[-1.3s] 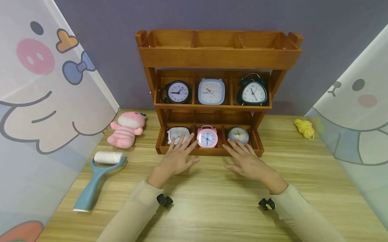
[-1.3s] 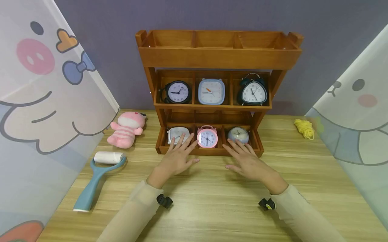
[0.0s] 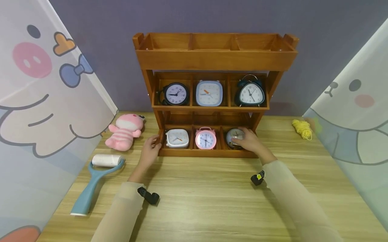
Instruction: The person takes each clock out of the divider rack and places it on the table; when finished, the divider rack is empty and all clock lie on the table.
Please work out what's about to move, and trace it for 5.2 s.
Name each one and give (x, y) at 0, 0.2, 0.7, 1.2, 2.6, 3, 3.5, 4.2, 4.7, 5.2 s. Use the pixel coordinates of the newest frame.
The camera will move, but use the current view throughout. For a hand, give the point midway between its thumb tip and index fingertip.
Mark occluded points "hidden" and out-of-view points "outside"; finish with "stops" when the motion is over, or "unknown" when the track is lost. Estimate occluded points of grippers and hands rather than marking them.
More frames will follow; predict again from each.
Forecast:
round silver metal alarm clock: (235, 138) (235, 138) (236, 137) (238, 135) (274, 135) (273, 132) stops
right hand: (237, 134) (236, 134) (236, 135) (239, 130) (277, 129) (277, 128) (276, 126) (275, 133) (255, 136) (235, 137)

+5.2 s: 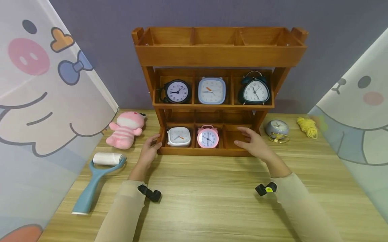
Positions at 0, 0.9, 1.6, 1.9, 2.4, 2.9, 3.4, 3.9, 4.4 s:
pink twin-bell alarm clock: (208, 138) (208, 138) (206, 136) (207, 136) (210, 132) (221, 134) (260, 138) (288, 148) (281, 153)
right hand: (238, 136) (208, 136) (202, 138) (203, 138) (207, 133) (219, 132) (260, 137) (290, 147) (283, 153)

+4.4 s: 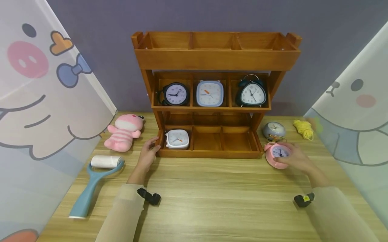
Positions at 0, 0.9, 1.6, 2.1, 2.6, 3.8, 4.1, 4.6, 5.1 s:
white square alarm clock: (177, 139) (177, 139) (177, 139) (177, 139) (177, 139) (174, 138) (174, 138) (175, 135) (191, 138)
right hand: (280, 154) (279, 152) (248, 142) (217, 139) (193, 138) (171, 140) (170, 140) (171, 134) (188, 139)

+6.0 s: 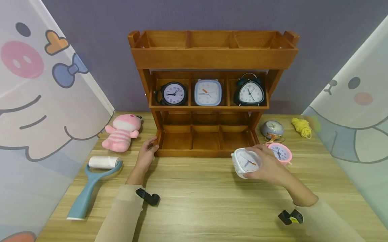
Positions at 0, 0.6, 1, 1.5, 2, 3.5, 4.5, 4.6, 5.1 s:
white square alarm clock: (247, 163) (258, 168) (260, 167) (260, 166) (265, 166) stops
dark green triangular alarm clock: (250, 93) (250, 93) (250, 93) (250, 93) (250, 93) (248, 92) (255, 99) (256, 106) (246, 147)
right hand: (246, 164) (259, 171) (261, 169) (261, 169) (260, 152) (248, 90) (253, 97) (254, 104) (244, 148)

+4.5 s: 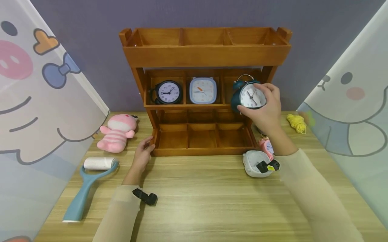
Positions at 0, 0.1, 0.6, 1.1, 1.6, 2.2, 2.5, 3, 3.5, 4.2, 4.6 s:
dark green triangular alarm clock: (250, 97) (251, 104) (242, 144) (232, 166) stops
right hand: (248, 94) (249, 101) (239, 146) (229, 168) (227, 169) (227, 171) (227, 166) (221, 121) (204, 97) (198, 88) (198, 87)

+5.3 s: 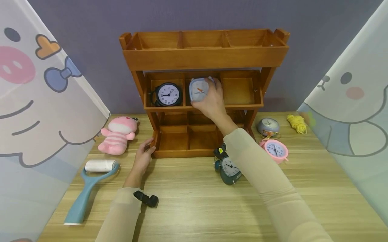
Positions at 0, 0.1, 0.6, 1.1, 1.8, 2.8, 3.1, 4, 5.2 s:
light blue square alarm clock: (201, 90) (201, 89) (203, 93) (209, 126) (201, 169) (198, 170) (198, 170) (203, 173) (203, 173)
right hand: (197, 88) (198, 87) (200, 92) (206, 128) (197, 172) (195, 173) (195, 172) (190, 155) (160, 94)

